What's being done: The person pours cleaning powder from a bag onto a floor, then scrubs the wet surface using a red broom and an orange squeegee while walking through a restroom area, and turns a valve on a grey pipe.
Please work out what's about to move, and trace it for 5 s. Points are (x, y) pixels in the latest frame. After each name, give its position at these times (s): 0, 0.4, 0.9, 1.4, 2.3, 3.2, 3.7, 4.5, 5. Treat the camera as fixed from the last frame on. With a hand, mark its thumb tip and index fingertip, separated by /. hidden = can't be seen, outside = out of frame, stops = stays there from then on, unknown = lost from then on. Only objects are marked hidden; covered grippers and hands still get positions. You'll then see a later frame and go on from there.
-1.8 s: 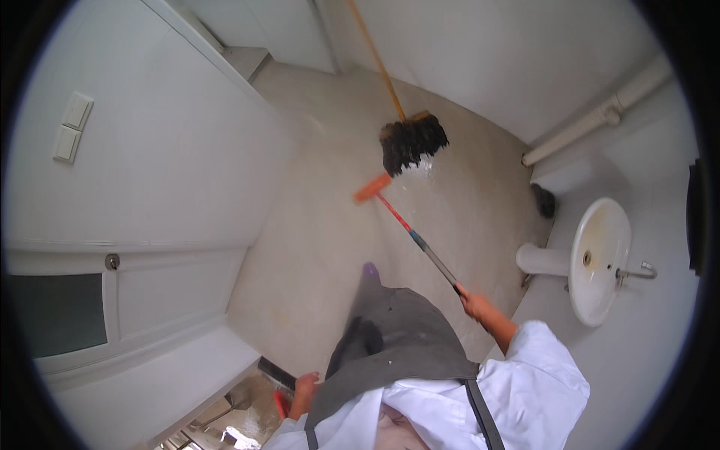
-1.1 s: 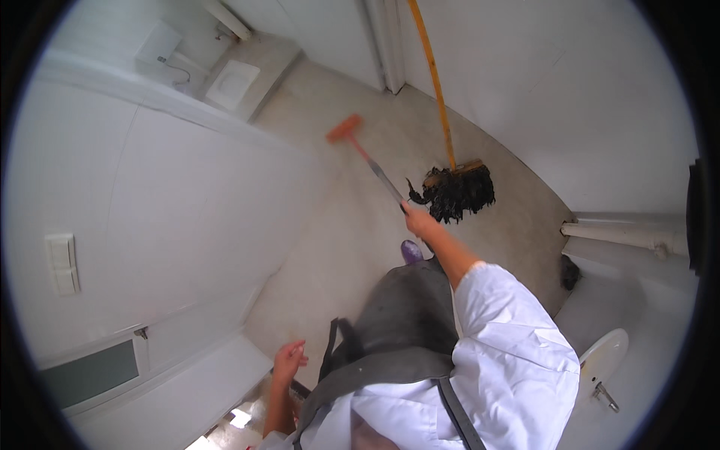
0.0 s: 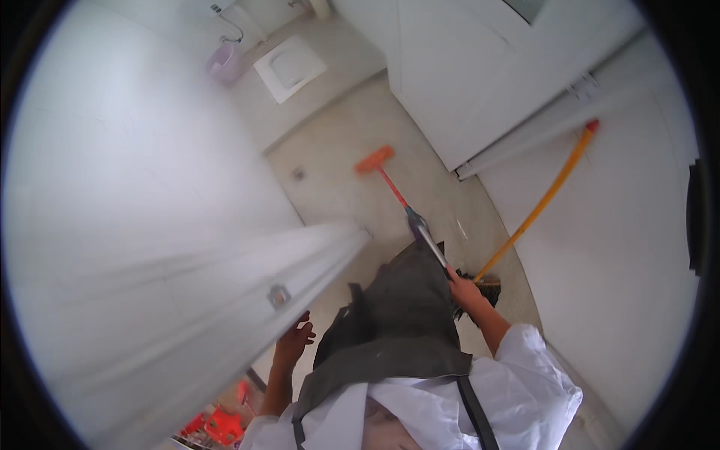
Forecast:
orange squeegee with long handle: (406, 207) (396, 160) (338, 154) (324, 168) (397, 158) (405, 303) (337, 373) (238, 379) (225, 368)
left hand: (306, 323)/(306, 316) (328, 319)/(319, 316) (337, 312)/(326, 311) (340, 312)/(326, 312) (334, 297)/(328, 296) (427, 387)/(426, 381) (421, 406)/(420, 403) (355, 429)/(358, 425) (340, 433)/(343, 428)
right hand: (448, 280)/(448, 263) (465, 214)/(455, 197) (412, 183)/(399, 173) (399, 190)/(384, 181) (466, 199)/(456, 188) (455, 258)/(435, 262) (359, 341)/(349, 341) (192, 357)/(190, 356) (172, 365)/(172, 365)

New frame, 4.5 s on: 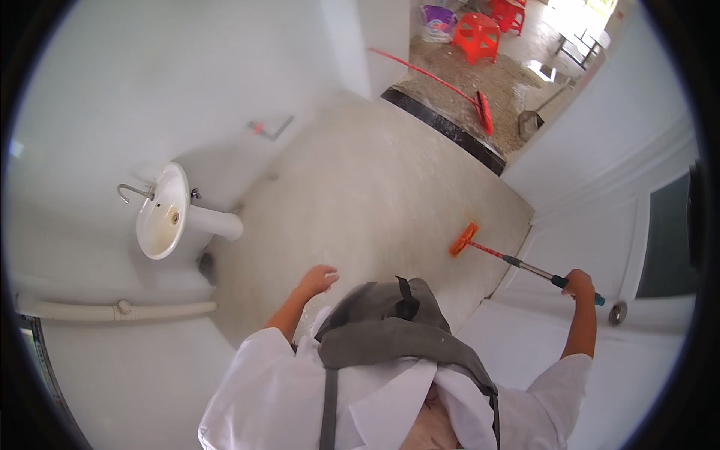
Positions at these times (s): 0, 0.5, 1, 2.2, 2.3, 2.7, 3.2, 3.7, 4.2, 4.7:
orange squeegee with long handle: (509, 259) (525, 231) (556, 279) stops
left hand: (336, 276)/(335, 272) (351, 225)/(351, 230) (358, 167)/(356, 171) (294, 162)/(296, 169) (293, 154)/(295, 161) (290, 147)/(291, 157) (270, 137)/(276, 138) stops
right hand: (566, 296)/(568, 288) (594, 214)/(593, 210) (534, 215)/(532, 213) (345, 104)/(339, 103) (326, 107)/(319, 107) (298, 119)/(291, 119) (295, 132)/(295, 130) (294, 129)/(293, 126) (295, 133)/(294, 130) (295, 136)/(294, 133)

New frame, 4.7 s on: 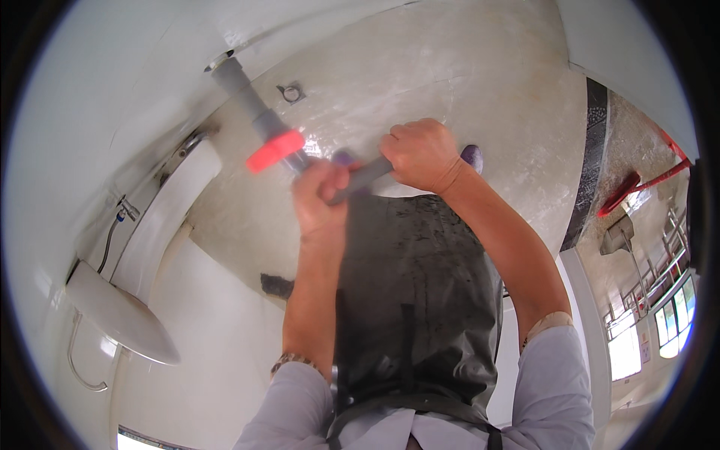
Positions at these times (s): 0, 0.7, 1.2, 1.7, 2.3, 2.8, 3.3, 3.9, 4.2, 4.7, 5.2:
red broom: (661, 178) (661, 178) (661, 178) (661, 178) (661, 178) (661, 178) (661, 178) (661, 178) (661, 178) (660, 189) (639, 171)
grey pipe with red valve: (295, 160) (295, 156) (298, 153) (302, 149) (316, 145) (314, 139) stops
left hand: (323, 163)/(322, 179) (321, 160)/(317, 180) (322, 159)/(320, 180) (319, 159)/(322, 177) (315, 163)/(311, 143) (269, 212)/(261, 196) (283, 194)/(245, 161) (455, 295)/(457, 273) (665, 248)/(667, 232) unknown
right hand: (398, 157)/(401, 155) (388, 154)/(391, 149) (378, 150)/(383, 146) (363, 157)/(368, 150) (399, 136)/(386, 122) (422, 120)/(410, 116) (535, 192)/(525, 184) (571, 280)/(563, 269) (593, 314)/(590, 302) (596, 321)/(594, 311) (598, 321)/(596, 312)

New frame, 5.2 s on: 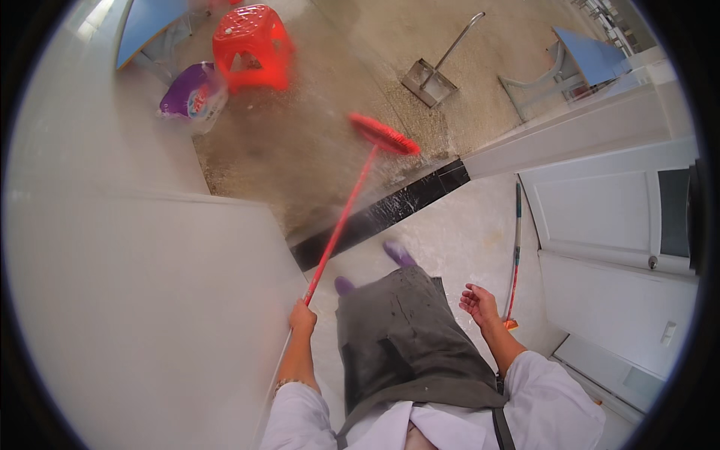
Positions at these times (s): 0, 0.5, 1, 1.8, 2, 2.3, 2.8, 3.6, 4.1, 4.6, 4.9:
red broom: (345, 214) (367, 189) (347, 200) (261, 153) (258, 146) (282, 142) (264, 144) (344, 125) (370, 123) (376, 130) (439, 145)
left hand: (312, 309)/(304, 303) (375, 320)/(364, 327) (386, 302)/(378, 298) (283, 218)/(281, 216) (261, 175)/(254, 176) (316, 135)/(308, 145) (313, 76)/(305, 90) (419, 25)/(414, 43) (423, 27)/(428, 44) (454, 53)/(448, 72) (518, 65)/(512, 82)
right hand: (474, 286)/(468, 286) (364, 199)/(366, 206) (342, 224)/(343, 229) (256, 167)/(263, 170) (259, 162)/(264, 165) (287, 163)/(295, 165) (256, 144)/(261, 142) (348, 117)/(356, 113) (366, 118)/(371, 117) (370, 135)/(372, 134) (447, 144)/(444, 148)

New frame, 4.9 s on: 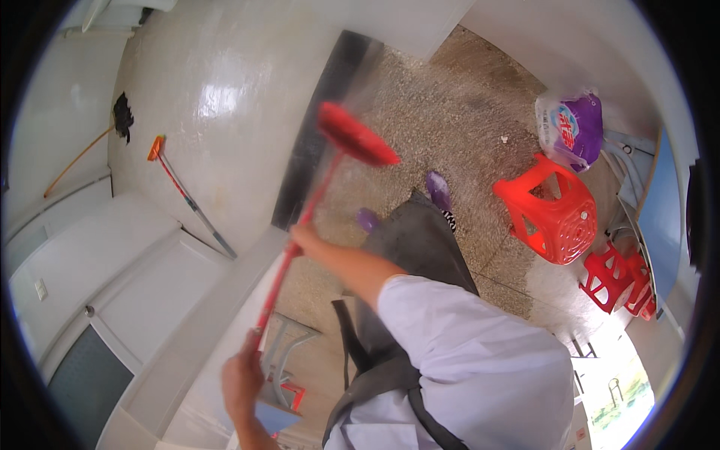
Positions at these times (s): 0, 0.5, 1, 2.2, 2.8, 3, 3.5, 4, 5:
red broom: (304, 225) (250, 251) (423, 290) (319, 189) (274, 146) (211, 116) (161, 97) (140, 88) (152, 65)
left hand: (256, 356)/(251, 334) (277, 405)/(260, 385) (491, 406)/(475, 399) (394, 271)/(376, 261) (323, 257)/(319, 239) (233, 184)/(233, 175) (166, 172)/(171, 166) (127, 151)/(133, 149) (99, 84)/(100, 92)
right hand: (293, 230)/(294, 225) (241, 234)/(246, 243) (435, 319)/(440, 320) (333, 207)/(341, 214) (297, 182)/(302, 187) (234, 122)/(249, 130) (255, 4)/(262, 8) outside outside

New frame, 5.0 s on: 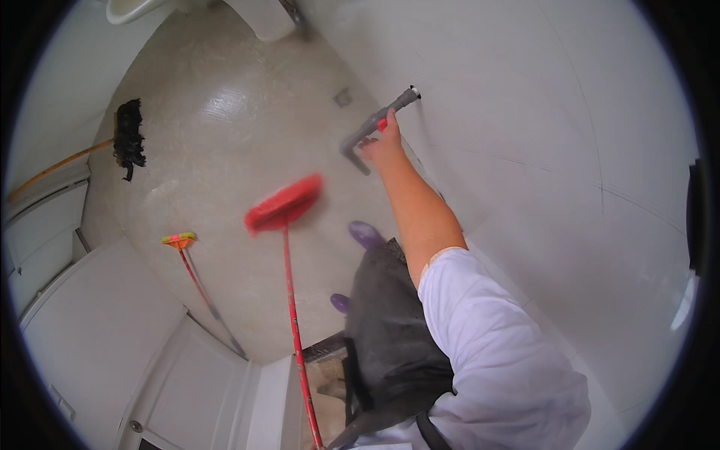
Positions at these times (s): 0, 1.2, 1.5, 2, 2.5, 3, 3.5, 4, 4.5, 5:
red broom: (292, 313) (294, 316) (293, 306) (296, 307) (310, 347) (367, 353) (339, 363) (347, 355) (349, 397) (293, 382)
left hand: (320, 428)/(322, 432) (328, 441)/(330, 444) (333, 431)/(335, 435) (339, 423)/(341, 427) (342, 441)/(342, 441) (357, 440)/(354, 439) (363, 446)/outside (376, 434)/(382, 440) outside (333, 420)/(346, 424)
right hand: (390, 112)/(377, 121) (382, 119)/(381, 119) (383, 163)/(374, 167) (372, 157)/(367, 159) (304, 330)/(319, 336) (360, 353)/(363, 351) (335, 366)/(337, 360) (345, 348)/(345, 345) (353, 407)/(353, 402) (290, 376)/(292, 378)

